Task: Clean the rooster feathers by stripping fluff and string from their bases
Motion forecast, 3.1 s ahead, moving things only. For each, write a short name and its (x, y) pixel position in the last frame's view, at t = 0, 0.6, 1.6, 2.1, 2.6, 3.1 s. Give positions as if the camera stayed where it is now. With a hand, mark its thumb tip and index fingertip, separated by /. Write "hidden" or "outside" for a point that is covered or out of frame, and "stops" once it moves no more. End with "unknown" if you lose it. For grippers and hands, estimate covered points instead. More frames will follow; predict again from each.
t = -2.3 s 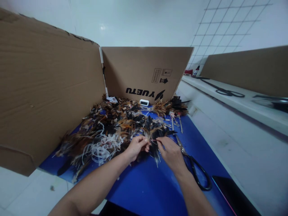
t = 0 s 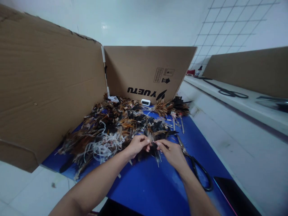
left hand: (152, 140)/(151, 144) (148, 140)/(148, 144) (153, 145)/(153, 148) (149, 146)/(148, 149) (151, 151)/(151, 154) (152, 143)/(152, 148)
right hand: (158, 142)/(155, 144) (158, 143)/(154, 143) (157, 147)/(156, 150) (154, 146)/(151, 148) (157, 147)/(156, 150) (155, 145)/(154, 146)

